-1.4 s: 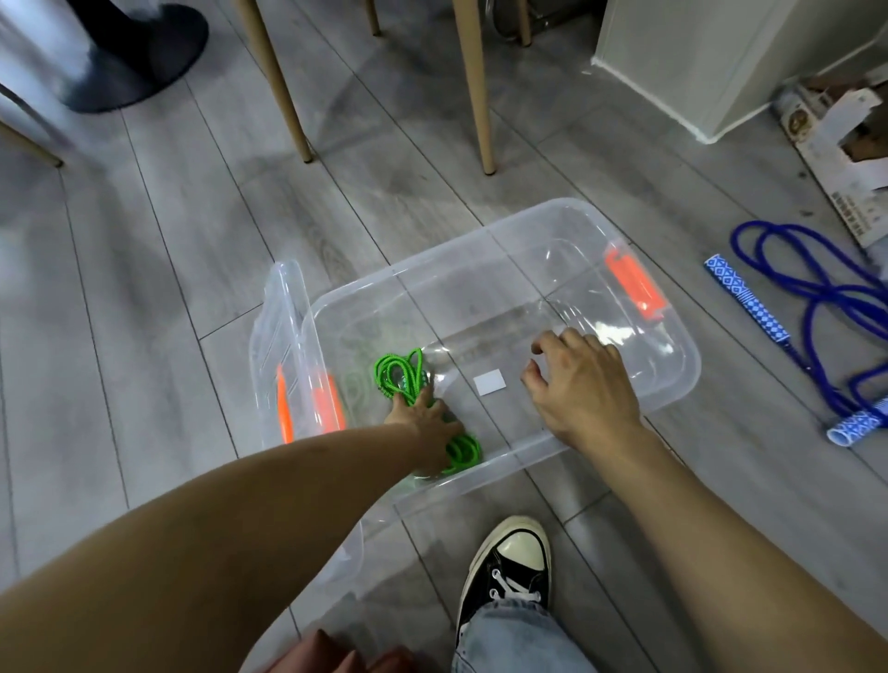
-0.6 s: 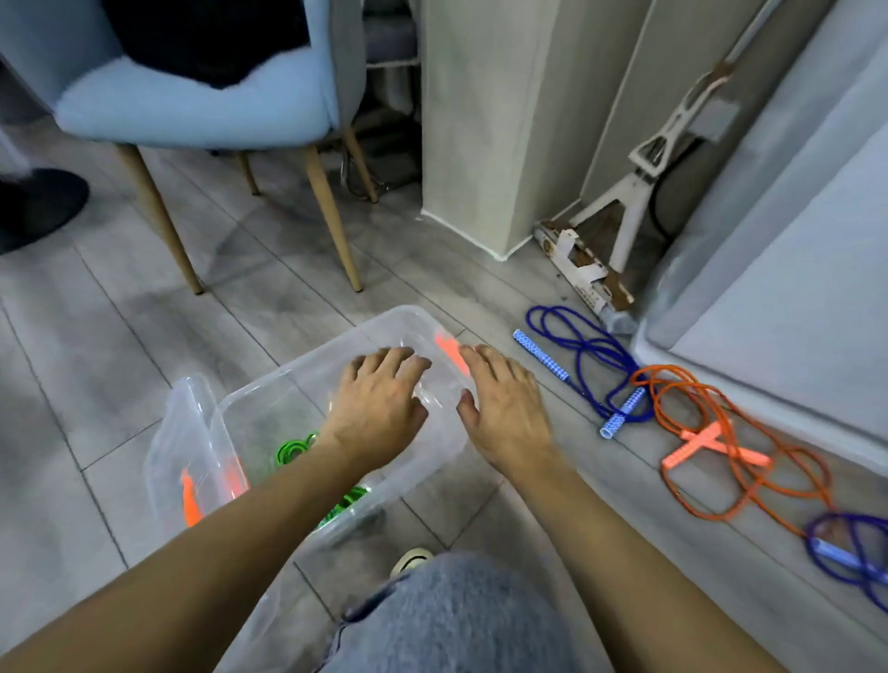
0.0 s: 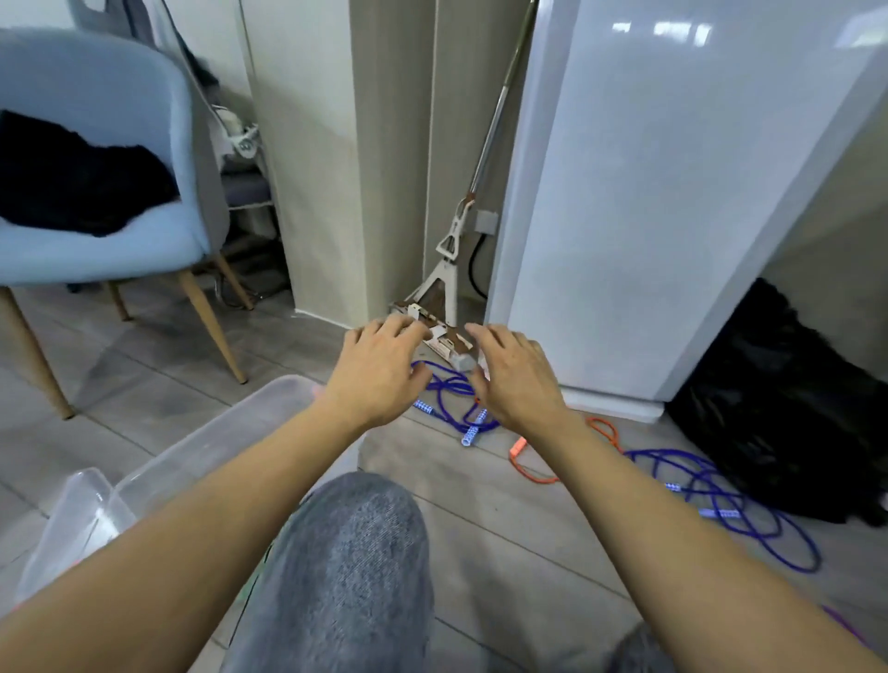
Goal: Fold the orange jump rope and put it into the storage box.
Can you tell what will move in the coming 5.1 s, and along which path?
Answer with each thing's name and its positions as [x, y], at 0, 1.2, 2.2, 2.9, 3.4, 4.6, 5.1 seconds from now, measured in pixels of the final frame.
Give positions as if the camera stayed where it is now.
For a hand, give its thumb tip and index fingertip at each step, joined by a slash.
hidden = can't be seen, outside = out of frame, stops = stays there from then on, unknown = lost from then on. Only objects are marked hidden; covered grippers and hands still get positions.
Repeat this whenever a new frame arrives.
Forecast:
orange jump rope: [555, 452] [555, 452] [533, 469] [528, 506] [552, 470] [550, 430] [533, 427]
left hand: [428, 366]/[434, 334] [534, 453]/[536, 439] [478, 500]/[478, 502] [454, 497]/[464, 493] [525, 366]/[530, 364] [539, 328]/[548, 350] [490, 322]/[504, 325]
right hand: [483, 370]/[478, 331] [567, 466]/[561, 445] [535, 487]/[539, 480] [562, 526]/[565, 532] [551, 438]/[542, 435] [587, 310]/[582, 324] [602, 317]/[591, 334]

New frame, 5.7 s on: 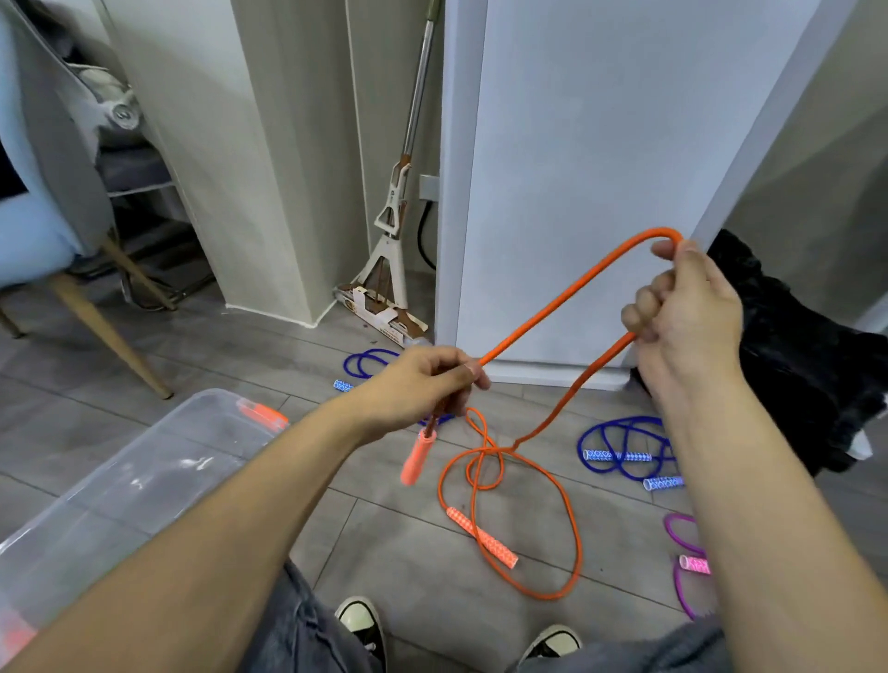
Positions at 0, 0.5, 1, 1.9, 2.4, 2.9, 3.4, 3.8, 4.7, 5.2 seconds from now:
orange jump rope: [499, 437] [481, 444] [458, 431] [459, 397] [454, 396] [420, 347] [458, 371] [434, 351] [453, 365] [437, 354]
left hand: [470, 364]/[482, 388] [456, 346]/[477, 357] [437, 322]/[458, 331] [450, 328]/[461, 342] [457, 343]/[459, 365] [381, 302]/[399, 315] [459, 338]/[478, 343] [428, 315]/[445, 330] [461, 329]/[472, 343] [438, 316]/[451, 334]
right hand: [686, 246]/[653, 252] [494, 335]/[477, 325] [455, 354]/[445, 349] [476, 339]/[477, 362] [474, 341]/[480, 369] [548, 322]/[537, 344] [475, 331]/[479, 340] [457, 346]/[458, 343] [486, 340]/[491, 366] [492, 338]/[499, 370]

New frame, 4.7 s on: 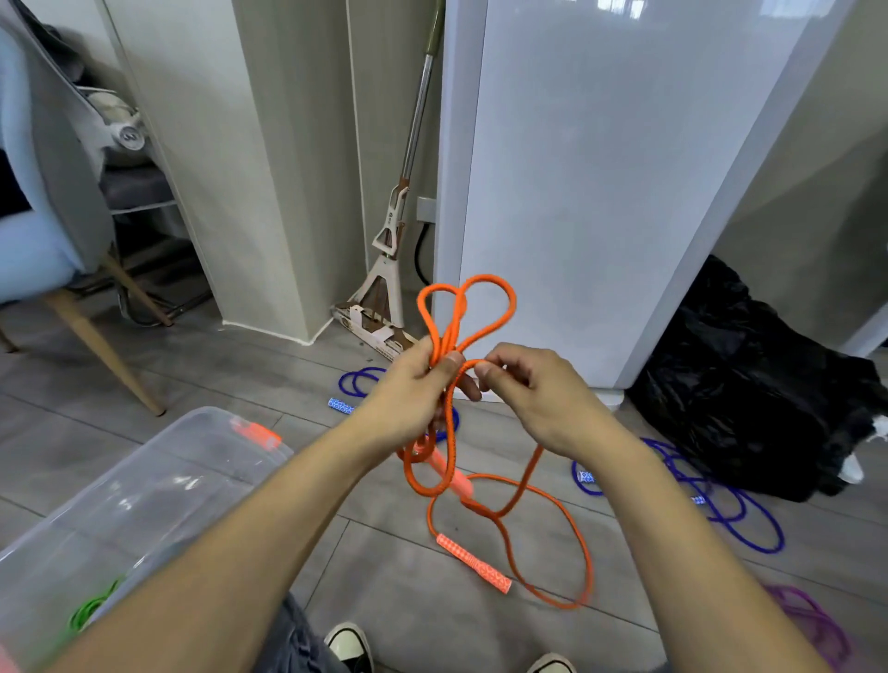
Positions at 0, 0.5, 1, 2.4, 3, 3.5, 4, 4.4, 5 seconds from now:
orange jump rope: [447, 389] [431, 377] [392, 356] [378, 340] [443, 372] [349, 337] [442, 371] [440, 363] [352, 335]
left hand: [455, 353]/[466, 367] [433, 340]/[445, 357] [397, 336]/[411, 347] [389, 311]/[399, 322] [457, 354]/[460, 383] [359, 312]/[356, 321] [456, 358]/[465, 375] [448, 347]/[449, 375] [369, 305]/[380, 327]
right hand: [479, 365]/[484, 389] [485, 362]/[492, 393] [523, 345]/[523, 380] [494, 359]/[498, 381] [470, 357]/[492, 384] [572, 352]/[582, 389] [489, 374]/[489, 382] [461, 372]/[463, 397] [507, 368]/[515, 393]

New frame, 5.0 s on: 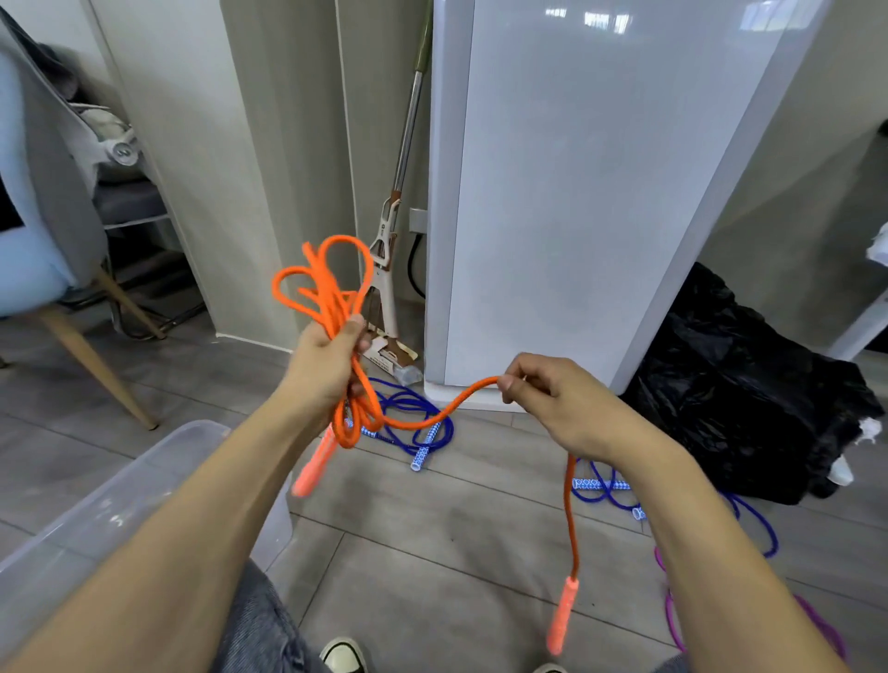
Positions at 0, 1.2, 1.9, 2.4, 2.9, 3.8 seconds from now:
orange jump rope: [344, 347] [315, 343] [412, 388] [385, 368] [460, 435] [438, 357]
left hand: [361, 318]/[371, 339] [313, 317]/[320, 329] [446, 359]/[437, 375] [416, 346]/[403, 368] [445, 454]/[436, 456] [423, 319]/[425, 383]
right hand: [496, 377]/[504, 402] [547, 391]/[554, 420] [445, 407]/[444, 429] [494, 363]/[487, 368] [489, 399]/[485, 405] [460, 377]/[434, 384]

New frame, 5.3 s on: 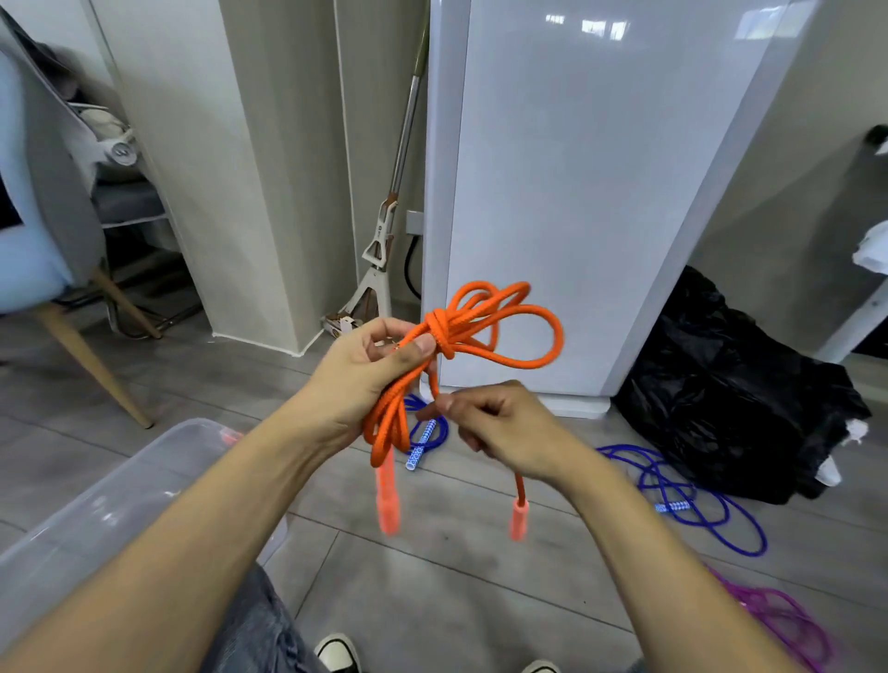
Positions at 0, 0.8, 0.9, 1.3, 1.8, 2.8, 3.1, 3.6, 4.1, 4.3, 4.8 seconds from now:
orange jump rope: [437, 347] [461, 389] [446, 343] [405, 358] [398, 366] [422, 391] [423, 389] [416, 375] [412, 366] [404, 361] [403, 361]
left hand: [435, 343]/[424, 346] [449, 378]/[471, 380] [433, 338]/[447, 340] [407, 351]/[389, 343] [402, 371]/[399, 360] [439, 389]/[428, 378] [435, 383]/[426, 382] [428, 371]/[427, 370] [427, 361]/[424, 353] [425, 356]/[423, 351] [418, 347]/[429, 355]
right hand: [447, 399]/[429, 413] [477, 395]/[463, 393] [455, 410]/[444, 422] [469, 407]/[471, 430] [535, 366]/[505, 348] [474, 346]/[488, 344] [474, 354]/[490, 351] [487, 347]/[508, 356] [481, 345]/[501, 350] [471, 349]/[490, 351] [451, 363]/[461, 367]

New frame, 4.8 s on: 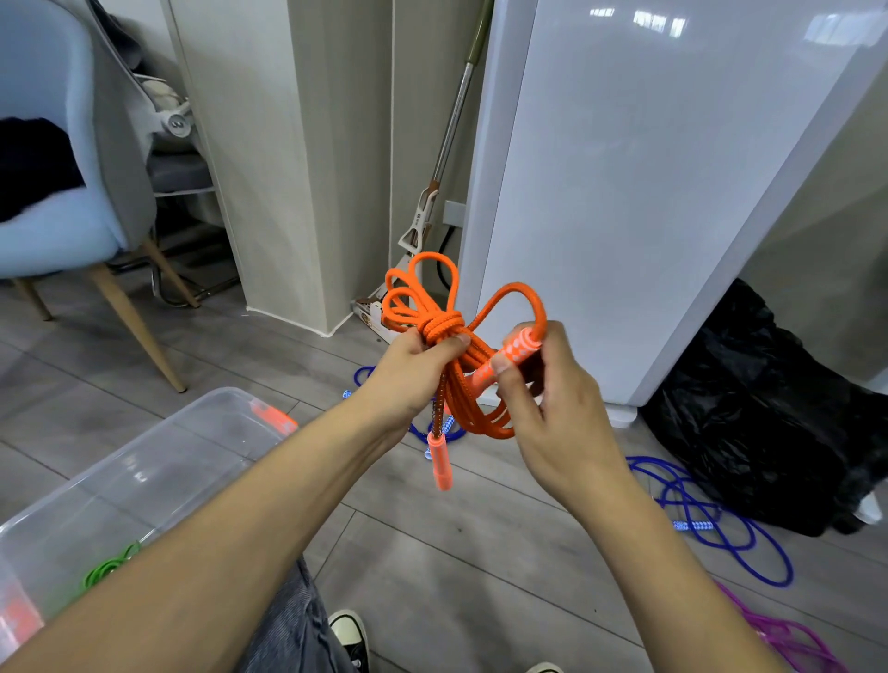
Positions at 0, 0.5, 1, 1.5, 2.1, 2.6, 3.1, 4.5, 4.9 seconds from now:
orange jump rope: [448, 347] [450, 343] [362, 327] [376, 330] [385, 349] [437, 380] [447, 359] [333, 382] [237, 423]
left hand: [462, 335]/[472, 344] [434, 316]/[455, 320] [351, 292]/[366, 294] [352, 288]/[384, 296] [376, 314]/[400, 330] [442, 347]/[458, 360] [462, 361]/[471, 349] [293, 436]/[312, 363] [214, 439]/[222, 404]
right hand: [501, 354]/[510, 359] [449, 411]/[462, 363] [467, 428]/[473, 458] [398, 445]/[400, 396] [450, 431]/[458, 429] [460, 398]/[451, 344] [480, 414]/[465, 326] [359, 429]/[361, 376] [244, 446]/[252, 411]

